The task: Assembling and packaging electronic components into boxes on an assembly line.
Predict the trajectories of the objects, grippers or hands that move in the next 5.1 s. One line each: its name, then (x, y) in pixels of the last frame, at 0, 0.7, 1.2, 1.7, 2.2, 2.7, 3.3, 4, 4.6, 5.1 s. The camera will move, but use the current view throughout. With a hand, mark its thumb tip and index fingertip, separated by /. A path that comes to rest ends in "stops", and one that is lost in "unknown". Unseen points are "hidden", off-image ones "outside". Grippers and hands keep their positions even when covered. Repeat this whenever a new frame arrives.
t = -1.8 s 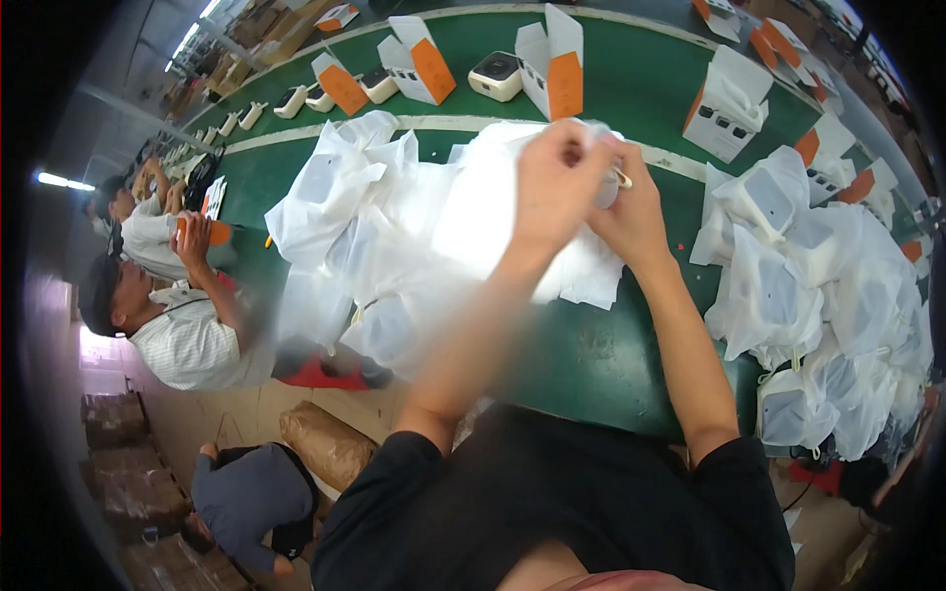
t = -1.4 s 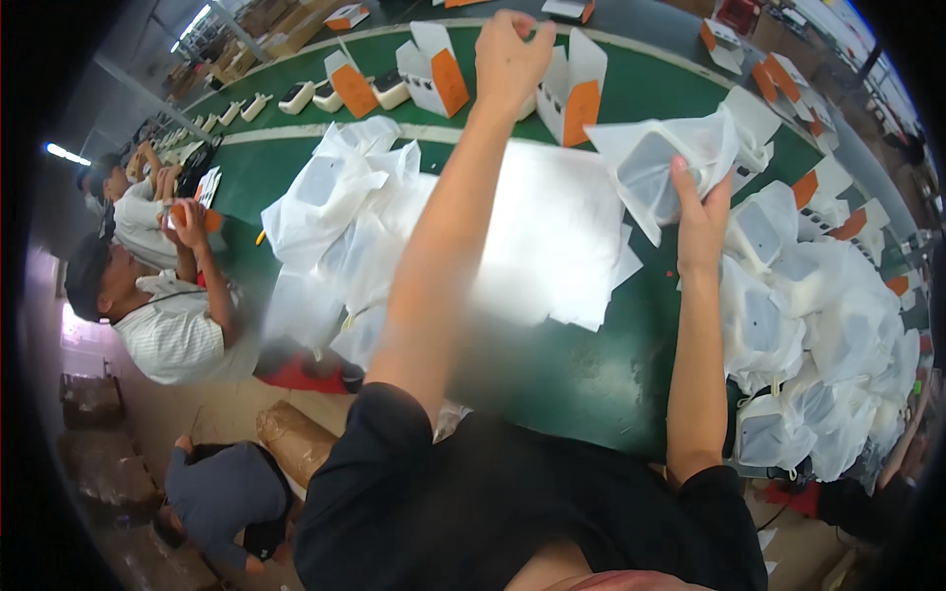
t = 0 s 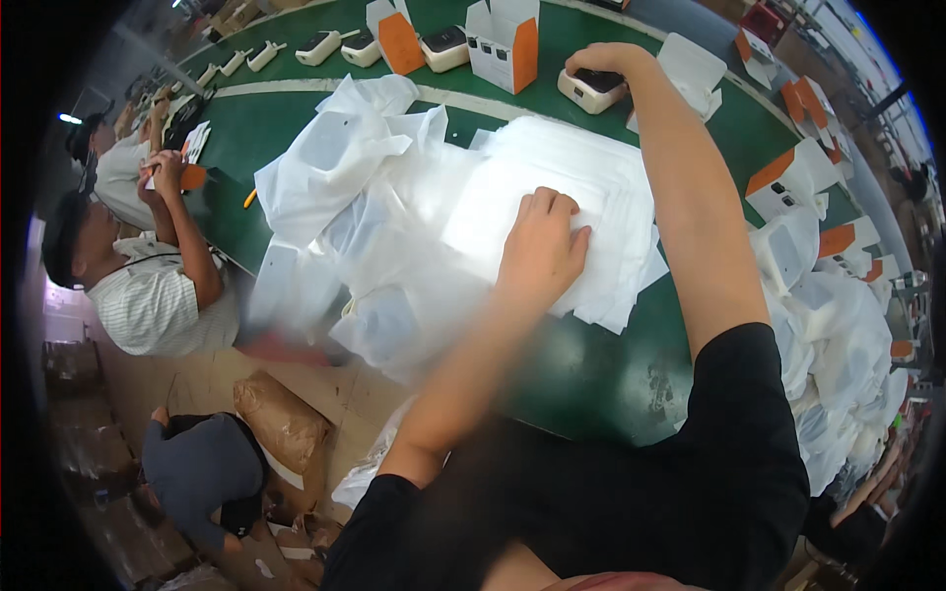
cream portable speaker: (593, 89) (675, 141) (692, 178) (643, 206) (684, 186) (628, 204) (630, 187) (661, 31) hidden hidden
cream portable speaker: (445, 47) (445, 47) (445, 47) (445, 47) (445, 47) (445, 47) (445, 47) (445, 47) (445, 47) (592, 76)
white protective bag: hidden hidden hidden (569, 163) (564, 147) (576, 171) (616, 162) (647, 24) hidden hidden
white and orange box: (503, 47) (503, 47) (503, 47) (503, 47) (503, 47) (503, 47) (503, 47) (632, 100) (701, 105) (701, 105)
left hand: (586, 234)/(574, 212) (575, 188)/(570, 185) (602, 210)/(586, 202) (583, 192)/(581, 189) (581, 185)/(574, 177) (586, 197)/(585, 191) (597, 130)/(609, 145) (624, 47)/(605, 38) (597, 209)/(576, 191) (589, 224)/(582, 218)
right hand: (563, 72)/(586, 71) (692, 133)/(675, 126) (733, 170)/(694, 155) (678, 180)/(639, 171) (727, 178)/(663, 154) (620, 185)/(635, 179) (653, 182)/(643, 148) (664, 43)/(690, 10) (591, 24)/(598, 7) (579, 79)/(603, 70)

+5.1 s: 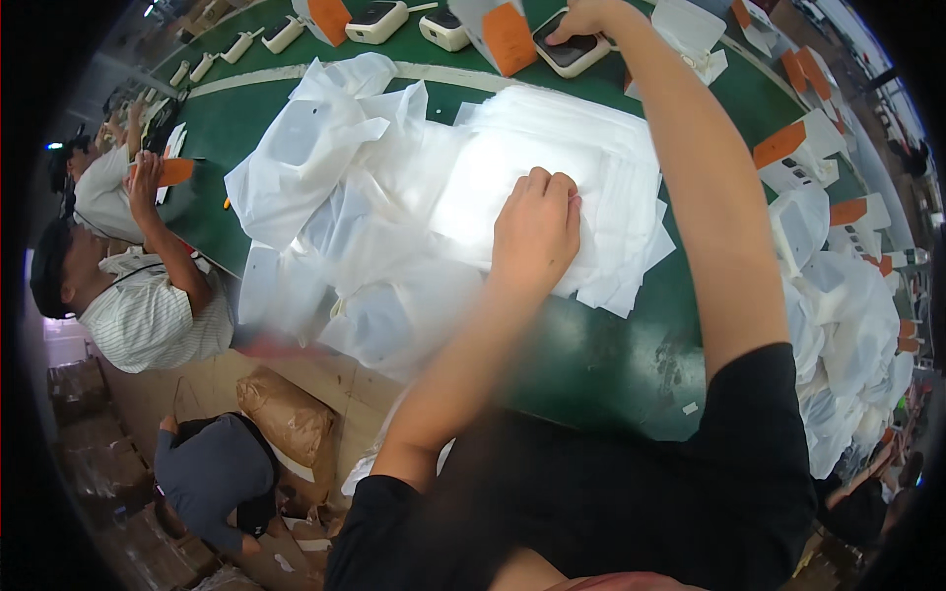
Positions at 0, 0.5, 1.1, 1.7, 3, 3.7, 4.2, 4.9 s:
cream portable speaker: (571, 44) (622, 206) (625, 146) (605, 179) (539, 246) (547, 129) (663, 128) outside
white protective bag: hidden (560, 173) (550, 168) (532, 175) hidden (572, 67) (695, 61) outside
white and orange box: (495, 34) (495, 34) (495, 34) (495, 34) (495, 34) (495, 34) (495, 34) (650, 71)
left hand: (578, 202)/(570, 196) (554, 162)/(556, 159) (571, 134)/(572, 140) (550, 142)/(552, 146) (587, 129)/(547, 123) (510, 163)/(492, 174) (641, 183)/(597, 177) (611, 65)/(605, 69)
right hand: (557, 49)/(583, 38) (651, 163)/(633, 158) (617, 146)/(610, 108) (579, 184)/(598, 117) (586, 158)/(606, 114) (555, 214)/(568, 154) (600, 247)/(585, 167) (687, 64)/(692, 4)

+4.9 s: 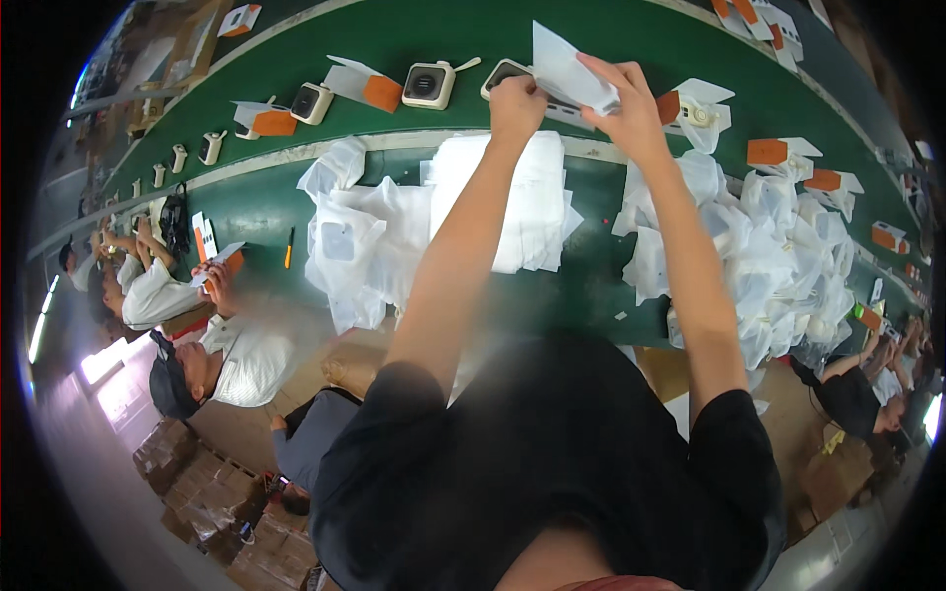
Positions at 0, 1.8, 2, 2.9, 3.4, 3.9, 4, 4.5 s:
cream portable speaker: (588, 89) (678, 140) (678, 140) (678, 140) hidden hidden hidden hidden
cream portable speaker: (506, 80) (556, 235) (550, 241) (567, 231) (432, 57) (490, 66) stops
cream portable speaker: (429, 84) (429, 84) (429, 84) (429, 84) (429, 84) (429, 84) (535, 86) (586, 163)
white protective bag: (571, 71) (682, 146) (682, 146) (682, 146) hidden hidden hidden hidden
white protective bag: hidden (526, 234) (520, 236) (563, 226) (427, 56) (487, 70) stops
white and orange box: (566, 109) (673, 119) stops
white and orange box: (364, 86) (364, 86) (364, 86) (364, 86) (452, 91) (556, 67) stops
left hand: (543, 89)/(540, 90) (535, 251)/(535, 249) (526, 246)/(528, 244) (553, 225)/(560, 226) (424, 75)/(422, 76) (466, 138)/(453, 140) (508, 194)/(492, 193) (516, 235)/(509, 229)
right hand: (588, 110)/(589, 56) (546, 261)/(559, 216) (546, 271)/(553, 220) (559, 249)/(569, 197) (453, 78)/(429, 39) (523, 69)/(521, 31) (535, 87)/(538, 45) (589, 166)/(604, 138)

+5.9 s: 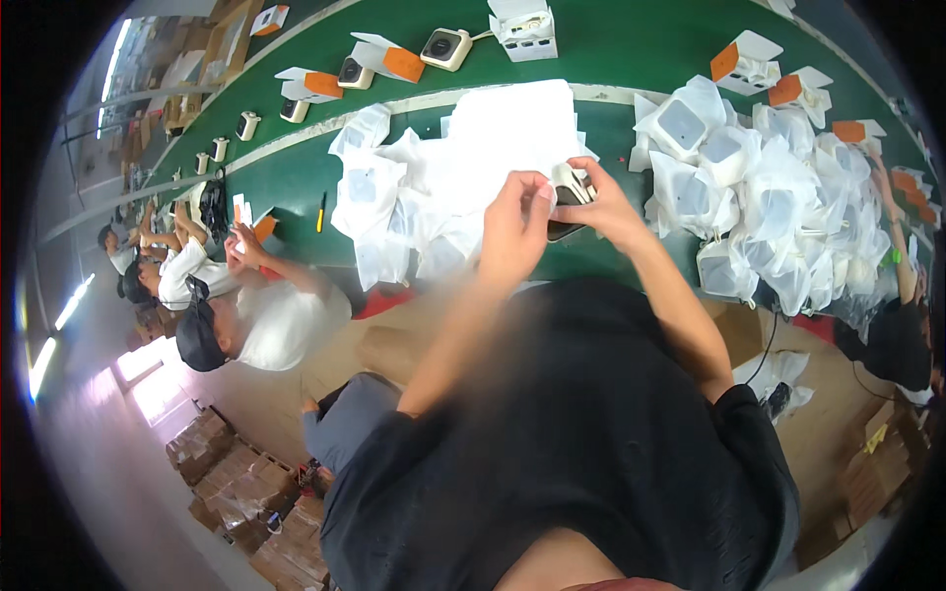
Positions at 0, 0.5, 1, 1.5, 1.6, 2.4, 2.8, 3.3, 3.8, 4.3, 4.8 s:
cream portable speaker: (566, 204) (576, 185) (653, 197) (726, 225) (732, 229) (777, 316) (742, 282) (694, 237) (708, 200) (632, 185) (619, 180)
white protective bag: (535, 180) (526, 189) (608, 181) (618, 161) (633, 155) (666, 200) (667, 201) (644, 190) (671, 176) (628, 183) (618, 190)
left hand: (549, 193)/(544, 187) (551, 220)/(549, 212) (568, 222)/(584, 211) (573, 188)/(570, 175) (574, 181)/(572, 176) (617, 160)/(604, 148) (631, 197)/(622, 184) (594, 199)/(583, 189) (616, 189)/(616, 192) (648, 239)/(628, 242) (615, 195)/(611, 204)
right hand: (558, 213)/(560, 168) (566, 195)/(557, 159) (591, 223)/(603, 174) (629, 182)/(652, 168) (636, 175)/(660, 165) (699, 270)/(728, 235) (677, 233)/(678, 192) (620, 194)/(635, 170) (658, 169)/(654, 156) (609, 222)/(638, 176) (613, 207)/(618, 170)

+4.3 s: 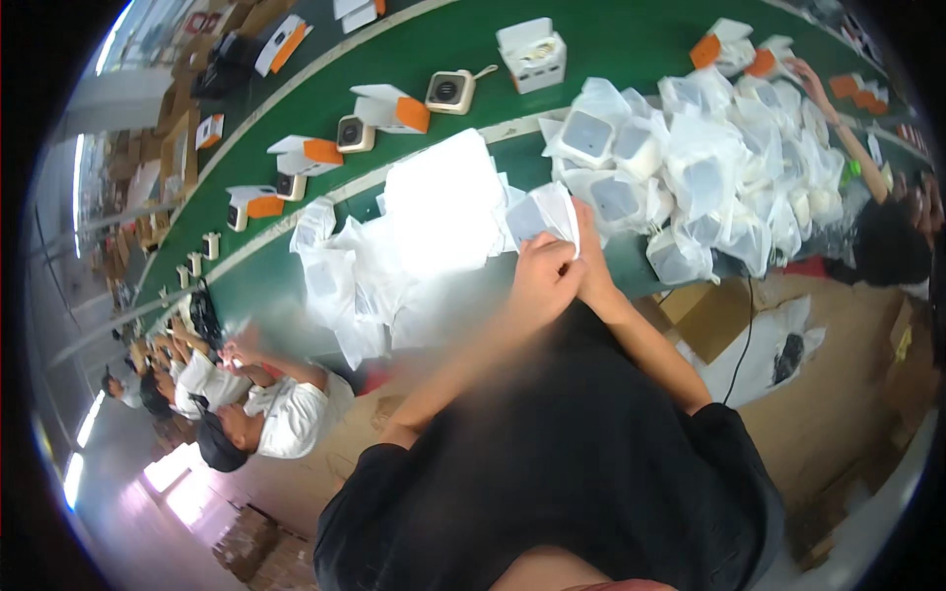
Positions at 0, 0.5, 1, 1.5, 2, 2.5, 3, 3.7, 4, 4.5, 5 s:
cream portable speaker: (541, 220) (520, 215) (356, 90) (388, 88) (460, 81) stops
cream portable speaker: (451, 90) (451, 90) (471, 88) (489, 86) (505, 85) (556, 176) (496, 232) (472, 235) (486, 238) (475, 226) (366, 106)
white protective bag: (541, 217) (520, 223) (351, 92) (386, 90) (461, 83) stops
white protective bag: hidden hidden hidden hidden hidden hidden (452, 238) (452, 243) (460, 239) (459, 226) (356, 110)
white and orange box: (392, 109) (392, 109) (415, 114) (403, 97) (460, 81) stops
white and orange box: (306, 154) (306, 154) (306, 154) (306, 154) (306, 154) (306, 154) (306, 154) (306, 154) (306, 154) (306, 154) (399, 126)
left hand: (582, 261)/(564, 269) (539, 230)/(540, 238) (402, 102)/(407, 102) (401, 114)/(398, 113) (476, 231)/(467, 231) (465, 229)/(461, 226) (474, 242)/(475, 239) (495, 254)/(495, 251) (491, 238)/(496, 233) (524, 233)/(526, 228) (386, 120)/(375, 120)
right hand: (546, 254)/(560, 203) (544, 240)/(540, 203) (429, 96)/(402, 70) (453, 110)/(438, 87) (510, 101)/(513, 69) (575, 181)/(569, 171) (494, 256)/(503, 212) (505, 205)/(489, 194) (498, 228)/(495, 206) (510, 240)/(502, 189) (394, 117)/(380, 82)

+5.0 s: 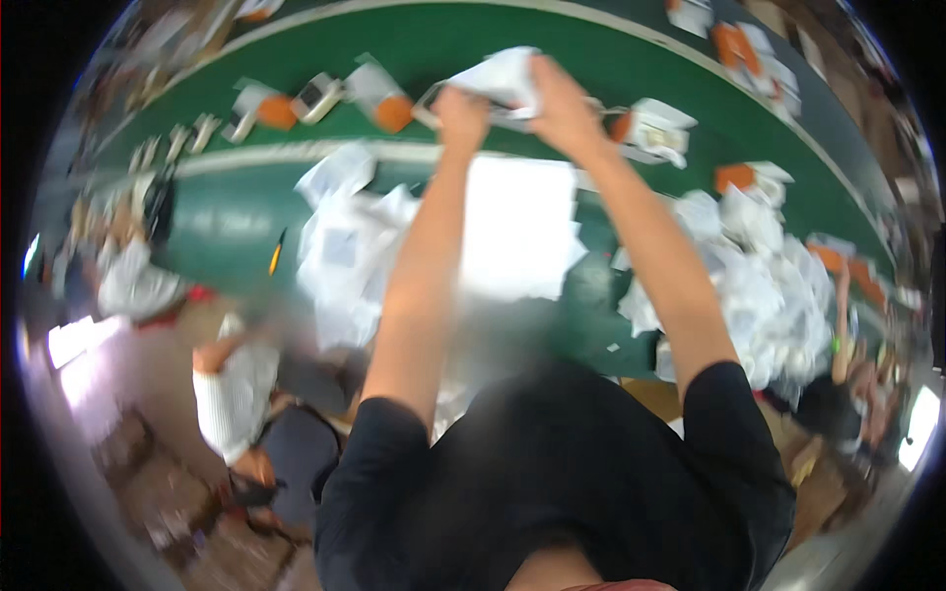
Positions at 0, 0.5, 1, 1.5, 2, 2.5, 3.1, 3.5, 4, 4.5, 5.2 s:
cream portable speaker: (507, 83) (532, 108) (629, 126) stops
cream portable speaker: (498, 96) (498, 96) (498, 96) (498, 96) (498, 96) (498, 96) (669, 138) (569, 290) (578, 271) (555, 275) (556, 284)
white protective bag: (498, 80) (523, 107) (621, 128) stops
white protective bag: hidden hidden hidden hidden hidden hidden hidden (536, 260) (570, 272) (563, 271) (556, 273)
white and orange box: (503, 115) (513, 98) (624, 119) stops
cream speaker in white bag: hidden (745, 209) (726, 220) (725, 227) (712, 231) (732, 226) stops
left hand: (482, 97)/(468, 89) (475, 111)/(472, 113) (593, 233)/(592, 227) (581, 233)/(581, 230) (581, 259)/(582, 255) (498, 259)/(487, 252) (510, 264)/(504, 259) (531, 276)/(530, 272) (577, 321)/(573, 309) (562, 275)/(549, 292) (549, 277)/(540, 286)
right hand: (514, 108)/(526, 64) (524, 153)/(523, 130) (721, 206)/(716, 190) (734, 240)/(715, 213) (716, 221)/(705, 195) (672, 157)/(664, 147) (673, 142)/(677, 106) (575, 312)/(580, 256) (587, 277)/(584, 253) (571, 305)/(588, 271) (577, 276)/(572, 283)

